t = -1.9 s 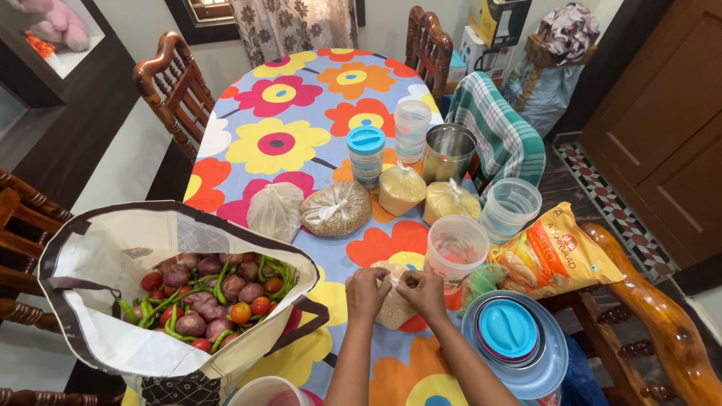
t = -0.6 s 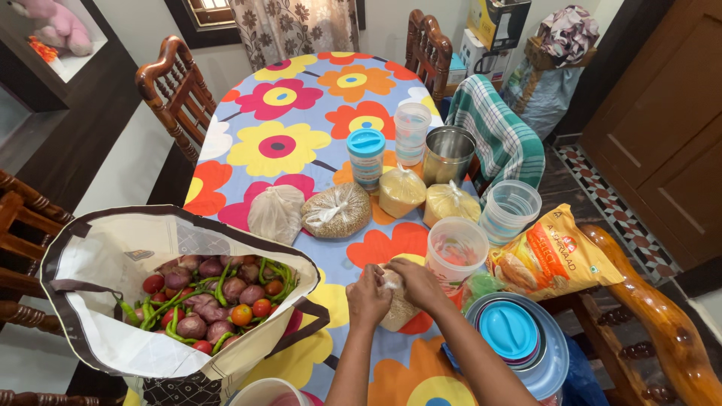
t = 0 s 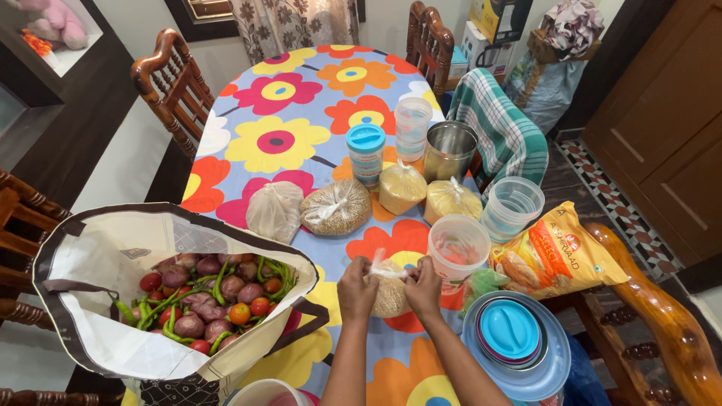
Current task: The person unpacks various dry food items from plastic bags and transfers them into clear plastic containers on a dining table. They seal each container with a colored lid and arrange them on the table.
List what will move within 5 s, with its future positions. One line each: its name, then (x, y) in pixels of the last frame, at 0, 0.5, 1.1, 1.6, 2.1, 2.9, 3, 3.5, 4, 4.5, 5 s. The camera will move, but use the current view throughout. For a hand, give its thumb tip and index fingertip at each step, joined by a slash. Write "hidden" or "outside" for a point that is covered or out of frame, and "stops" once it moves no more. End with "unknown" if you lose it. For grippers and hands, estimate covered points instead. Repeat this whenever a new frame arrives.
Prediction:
clear plastic bag of pale grains: (389, 291) (384, 298) (388, 294) (385, 295) (386, 296) (388, 300) (389, 302) (379, 285) (415, 241) (434, 234) (447, 229)
left hand: (373, 276)/(367, 263) (374, 280)/(379, 265) (369, 274)/(366, 270) (380, 265)/(371, 257) (375, 261)/(371, 252) (387, 265)/(378, 245) (387, 267)/(375, 240) (320, 298)/(350, 279) (392, 265)/(405, 245) (429, 242)/(417, 223) (447, 231)/(431, 213)
right hand: (407, 275)/(418, 270) (392, 287)/(386, 273) (403, 271)/(402, 272) (391, 269)/(396, 265) (379, 276)/(390, 241) (380, 279)/(376, 251) (382, 269)/(376, 255) (396, 253)/(382, 247) (466, 201)/(459, 202) (478, 231)/(474, 217) (479, 244)/(474, 237)

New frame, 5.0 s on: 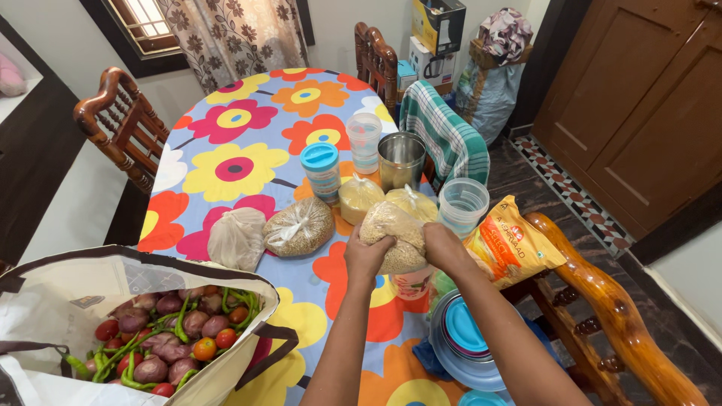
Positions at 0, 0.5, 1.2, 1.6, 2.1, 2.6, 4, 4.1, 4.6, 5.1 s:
clear plastic bag of pale grains: (396, 236) (406, 229) (416, 240) (416, 236) (413, 235) (411, 237) (409, 233) (411, 230) (419, 222) (411, 208)
left hand: (392, 238)/(377, 223) (404, 235)/(383, 214) (417, 251)/(401, 218) (410, 236)/(389, 232) (387, 218)/(378, 228) (384, 217)/(388, 231) (385, 211)/(382, 209) (394, 217)/(387, 203) (404, 249)/(395, 221) (395, 230)/(387, 234)
right hand: (430, 246)/(425, 240) (435, 251)/(431, 244) (431, 219)/(429, 214) (441, 208)/(445, 197) (441, 212)/(445, 208) (430, 236)/(433, 217) (424, 248)/(435, 204) (409, 248)/(423, 208) (434, 216)/(433, 199) (426, 229)/(427, 223)

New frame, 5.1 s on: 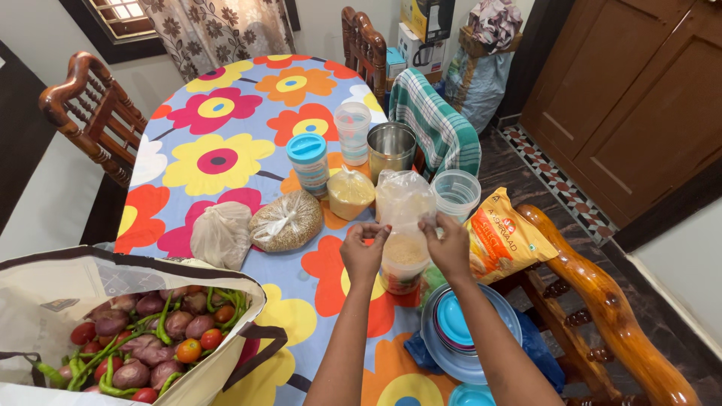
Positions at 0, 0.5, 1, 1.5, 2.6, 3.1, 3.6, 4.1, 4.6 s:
clear plastic bag of pale grains: (404, 203) (391, 196) (397, 180) (336, 217) (358, 284) stops
small blue lid: (452, 318) (452, 318) (452, 318) (452, 318) (450, 334) (418, 316) (407, 325) (409, 323) (414, 326)
pink lid: hidden hidden hidden hidden hidden (470, 333) (470, 333) (468, 324) (479, 286)
left hand: (388, 226)/(379, 230) (391, 229)/(386, 229) (389, 230)/(374, 217) (344, 251)/(315, 238) (387, 322)/(362, 295) (374, 331)/(373, 300) (392, 326)/(380, 305) (398, 322)/(381, 299) (394, 323)/(373, 292)
right hand: (419, 225)/(421, 219) (403, 236)/(422, 203) (403, 224)/(405, 220) (402, 262)/(400, 240) (434, 329)/(449, 326) (414, 339)/(414, 336) (425, 339)/(426, 330) (437, 334)/(440, 331) (490, 299)/(494, 300)

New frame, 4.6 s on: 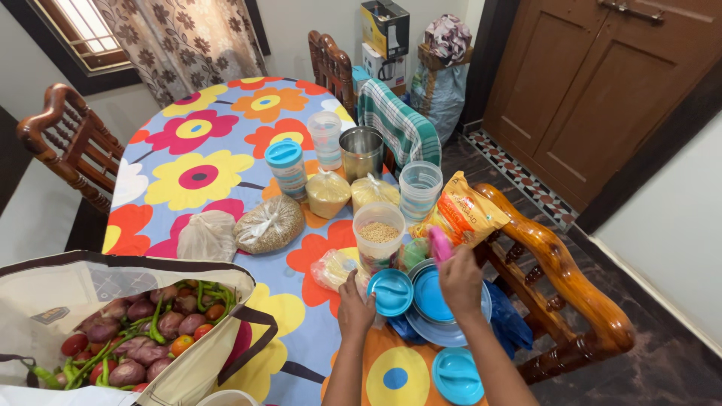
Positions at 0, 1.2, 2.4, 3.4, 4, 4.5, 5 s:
clear container with pink print: (379, 237) (368, 254) (361, 247) (236, 192) (240, 188) (250, 184) (250, 184)
pink lid: (440, 245) (367, 219) (362, 216) (229, 172) (235, 160) (241, 159) (241, 159)
left hand: (373, 294)/(352, 269) (348, 220)/(347, 217) (313, 216)/(312, 217) (254, 230)/(251, 225) (254, 233)/(254, 232) (260, 219)/(253, 212) (294, 223)/(290, 214)
right hand: (451, 256)/(455, 258) (358, 248)/(366, 199) (359, 242)/(359, 198) (231, 195)/(217, 160) (240, 179)/(231, 163) (266, 206)/(249, 180) (333, 232)/(328, 213)

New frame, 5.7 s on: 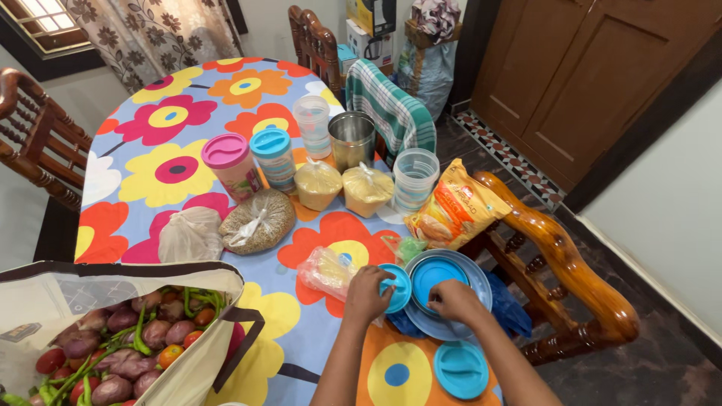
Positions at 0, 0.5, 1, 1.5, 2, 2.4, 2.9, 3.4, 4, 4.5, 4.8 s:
clear plastic bag of pale grains: (328, 273) (323, 267) (344, 270) (378, 234) (350, 245) stops
small blue lid: (393, 288) (380, 285) (384, 250) (386, 255) (384, 253) (377, 255) stops
clear container with blue stripes: (414, 178) (414, 178) (414, 178) (414, 178) (409, 176) (366, 187) (309, 241) (288, 229) (280, 226) stops
left hand: (393, 288)/(392, 278) (352, 287)/(348, 269) (360, 294)/(342, 268) (373, 280)/(367, 252) (358, 270)/(366, 246) (319, 241)/(314, 231) (294, 238)/(273, 224) (265, 223)/(264, 208) (286, 181)/(286, 174) (290, 186)/(290, 179) (297, 185)/(289, 180)
right hand: (430, 307)/(432, 303) (386, 305)/(384, 288) (381, 278)/(380, 271) (393, 271)/(382, 261) (406, 192)/(407, 178) (370, 203)/(366, 199) (327, 249)/(314, 237) (331, 209)/(328, 202) (313, 185)/(310, 161) (311, 185)/(313, 165) (313, 189)/(318, 181)

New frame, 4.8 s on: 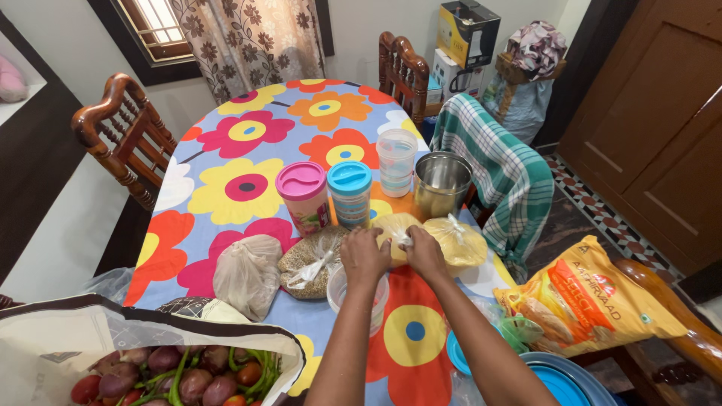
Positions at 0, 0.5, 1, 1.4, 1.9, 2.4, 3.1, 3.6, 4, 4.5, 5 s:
clear container with blue stripes: (361, 299) (361, 299) (375, 350) (365, 334) (377, 329) (373, 355) stops
knotted bag of yellow grains: (396, 237) (412, 330) (422, 365) (422, 375) outside outside outside outside outside outside outside
left hand: (388, 241)/(379, 232) (368, 282)/(346, 281) (379, 303)/(379, 280) (341, 319)/(336, 296) (368, 329)/(338, 308) (384, 373)/(348, 345) outside outside outside outside outside
right hand: (402, 244)/(409, 234) (419, 312)/(430, 298) (433, 364)/(440, 343) (434, 375)/(443, 365) outside/(440, 402) outside outside outside outside outside outside

